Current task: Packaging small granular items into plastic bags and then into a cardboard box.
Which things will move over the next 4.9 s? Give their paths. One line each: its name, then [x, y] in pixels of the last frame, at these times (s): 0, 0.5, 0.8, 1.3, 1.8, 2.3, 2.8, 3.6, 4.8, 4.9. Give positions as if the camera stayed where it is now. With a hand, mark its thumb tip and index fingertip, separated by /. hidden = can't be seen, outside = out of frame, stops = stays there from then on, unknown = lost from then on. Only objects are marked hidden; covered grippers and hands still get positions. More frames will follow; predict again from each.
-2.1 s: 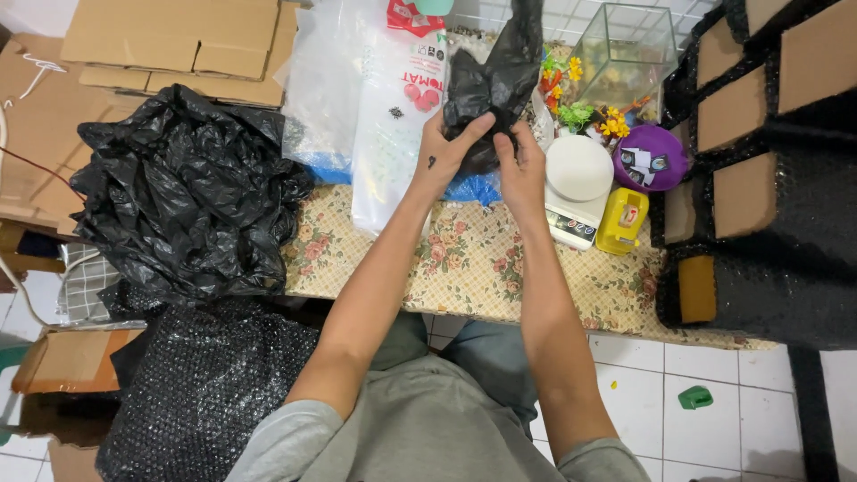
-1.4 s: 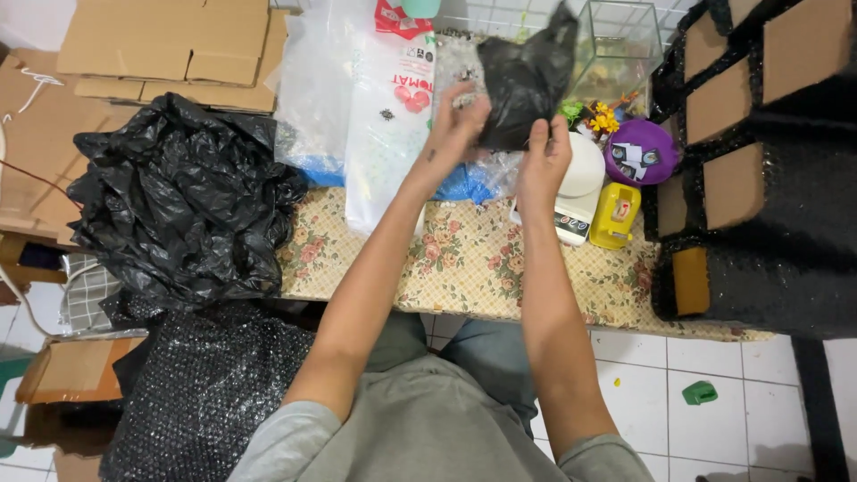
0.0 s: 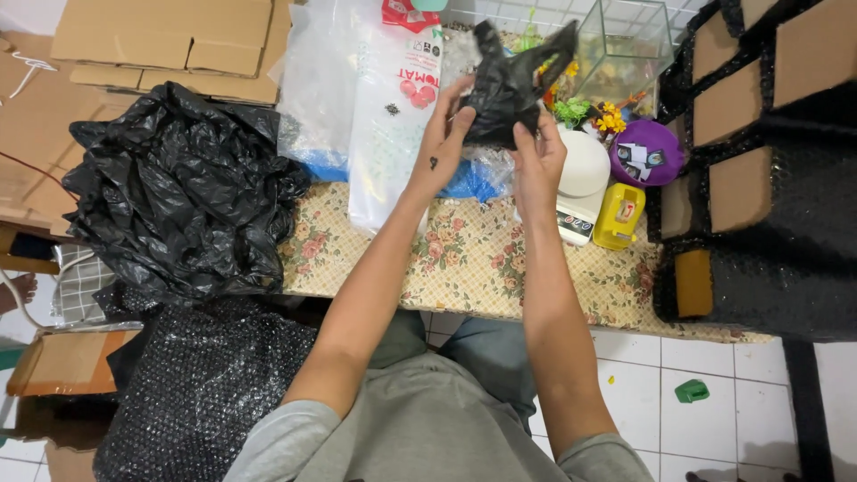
small black plastic bag of granules: [503, 102] [499, 113] [501, 118] [512, 117] [503, 121] [504, 128] [494, 129] [494, 127] [504, 126] [504, 125]
left hand: [472, 107]/[475, 78] [466, 111]/[485, 112] [482, 119]/[490, 112] [495, 122]/[497, 110] [483, 125]/[489, 112] [494, 129]/[498, 96] [488, 135]/[502, 125] [495, 126]/[502, 113] [507, 132]/[501, 132] [501, 125]/[495, 139]
right hand: [516, 124]/[521, 106] [505, 138]/[510, 112] [522, 126]/[519, 108] [527, 131]/[525, 118] [512, 126]/[538, 98] [512, 126]/[506, 115] [505, 127]/[531, 100] [511, 132]/[506, 119] [529, 126]/[519, 114] [529, 128]/[518, 110]

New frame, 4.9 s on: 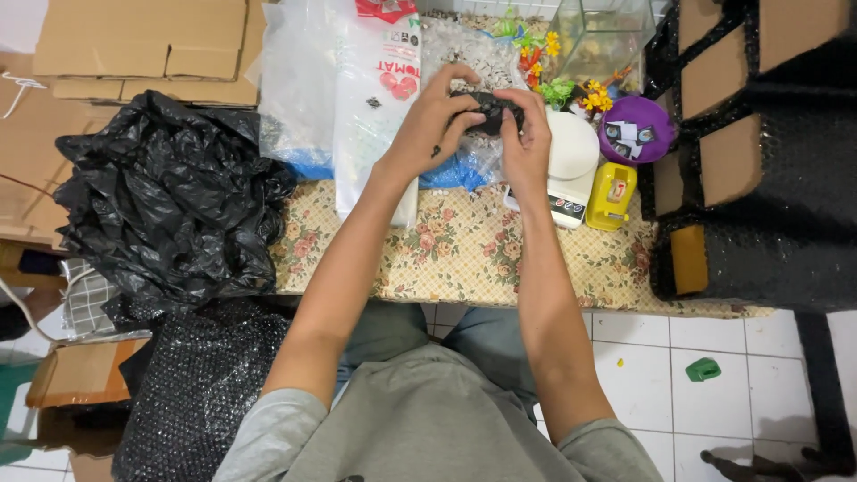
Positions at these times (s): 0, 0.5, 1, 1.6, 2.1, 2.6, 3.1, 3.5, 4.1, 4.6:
small black plastic bag of granules: [487, 111] [485, 118] [500, 135] [570, 144] [555, 143] [528, 134] stops
small brown cardboard box: [141, 37] [141, 37] [141, 37] [141, 37] [141, 37] [141, 37] [141, 37] [133, 20] outside [379, 27]
left hand: [479, 111]/[475, 126] [484, 113]/[478, 103] [494, 150]/[505, 121] [563, 133]/[548, 114] [559, 128]/[544, 109] [290, 104]/[292, 90] [160, 92]/[135, 76] [172, 101]/[149, 86] outside/[49, 79] [248, 93]/[232, 61]
right hand: [508, 112]/[495, 94] [497, 114]/[511, 101] [521, 112]/[514, 115] [582, 145]/[592, 137] [573, 138]/[575, 128] [363, 129]/[350, 126] [191, 66]/[180, 53] [163, 63]/[181, 70] [240, 52]/[220, 31] [495, 77]/[520, 28]

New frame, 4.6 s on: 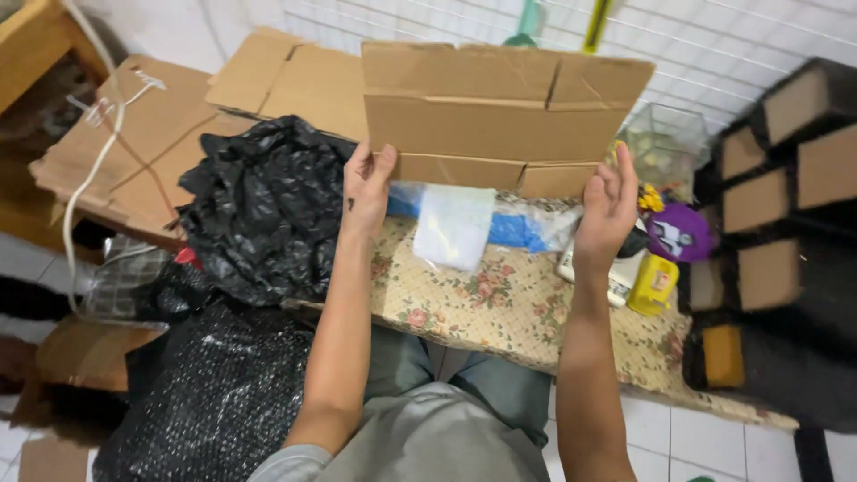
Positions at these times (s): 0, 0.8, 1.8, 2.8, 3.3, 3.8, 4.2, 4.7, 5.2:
small brown cardboard box: [498, 118] [581, 146] [574, 190] [575, 183] [582, 170] [562, 173] [564, 199] [576, 188] [585, 185]
left hand: [392, 146]/[385, 120] [504, 152]/[490, 121] [504, 163]/[516, 126] [544, 204]/[535, 119] [511, 167]/[536, 166] [610, 249]/[615, 244] [529, 164]/[531, 110] [526, 175]/[523, 128] [533, 212]/[562, 168]
right hand: [602, 178]/[630, 147] [683, 193]/[681, 164] [690, 194]/[660, 149] [688, 176]/[659, 146] [680, 172]/[658, 157] [623, 172]/[628, 166] [639, 175]/[647, 168] [652, 169]/[658, 168] [657, 171]/[661, 171]

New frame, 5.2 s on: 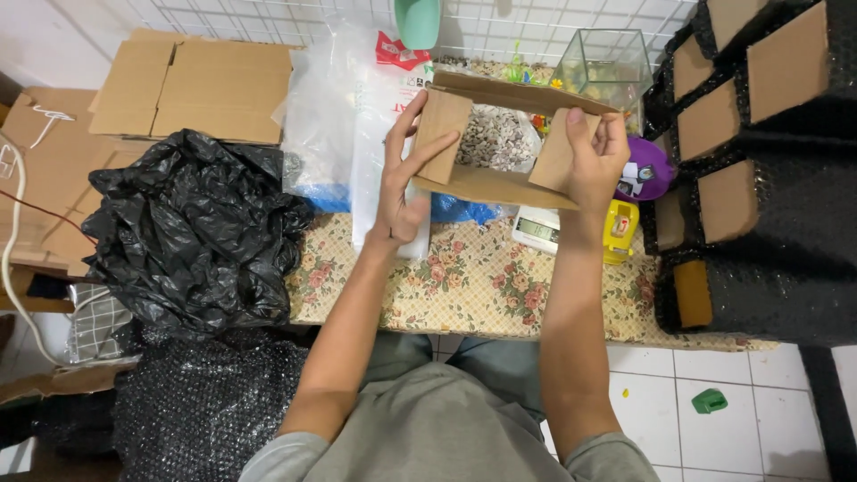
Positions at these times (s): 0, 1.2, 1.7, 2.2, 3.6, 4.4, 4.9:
small brown cardboard box: [509, 141] [486, 141] [485, 120] [481, 93] [481, 136] [484, 151] [478, 151]
left hand: [423, 197]/[456, 136] [425, 132]/[422, 123] [418, 127]/[398, 89] [426, 136]/[394, 98] [392, 127]/[401, 109] [413, 154]/[417, 100] [402, 153]/[405, 94]
right hand: [575, 112]/[582, 111] [554, 131]/[571, 96] [554, 149]/[576, 105] [588, 145]/[572, 116] [572, 152]/[562, 112] [529, 149]/[549, 108] [539, 136]/[542, 121]

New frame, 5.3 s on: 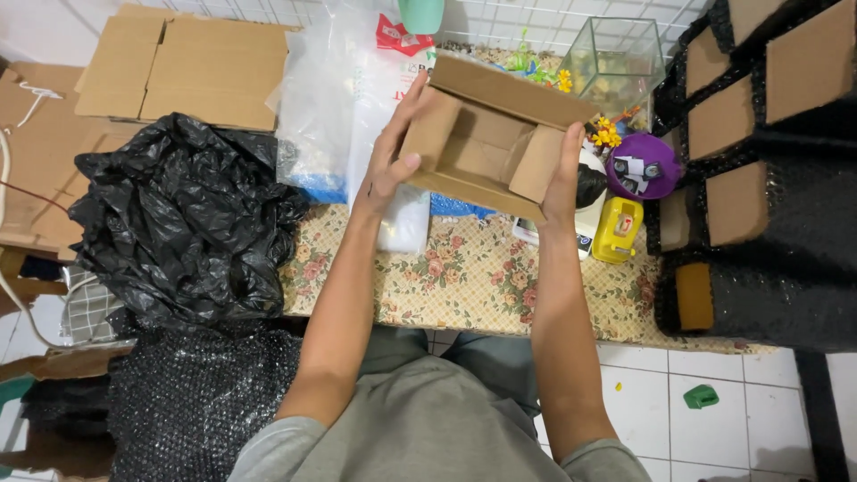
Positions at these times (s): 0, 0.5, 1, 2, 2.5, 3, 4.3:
small brown cardboard box: [493, 138] [493, 130] [452, 141] [475, 104] [485, 99] [477, 99] [483, 110]
left hand: [420, 155]/[435, 88] [411, 177]/[436, 103] [401, 110]/[371, 81] [444, 137]/[424, 97] [461, 147]/[466, 153] [443, 142]/[461, 126] [457, 145]/[464, 129]
right hand: [578, 127]/[567, 108] [578, 130]/[536, 115] [517, 145]/[514, 156] [494, 152]/[518, 115] [498, 149]/[527, 101] [476, 157]/[492, 112] [502, 148]/[496, 114]

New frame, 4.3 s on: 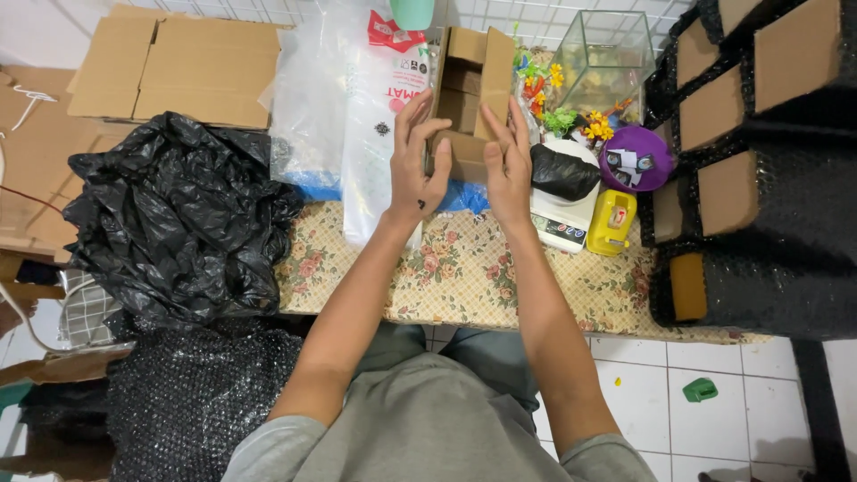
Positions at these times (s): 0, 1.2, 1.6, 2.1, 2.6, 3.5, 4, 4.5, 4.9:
small brown cardboard box: [471, 104] [474, 112] [463, 132] [485, 152] [477, 153] [480, 157] [483, 156] [479, 159] [475, 163]
left hand: [446, 139]/[452, 123] [459, 146]/[488, 150] [465, 102]/[435, 38] [485, 129]/[478, 72] [465, 126]/[474, 62] [461, 125]/[486, 95] [483, 132]/[490, 100] [467, 109]/[453, 74] [452, 105]/[462, 86]
right hand: [491, 142]/[484, 108] [478, 151]/[516, 96] [469, 177]/[506, 110] [489, 115]/[492, 81] [492, 111]/[489, 84] [500, 96]/[497, 83] [498, 94]/[498, 81] [477, 107]/[477, 94] [491, 105]/[483, 83]

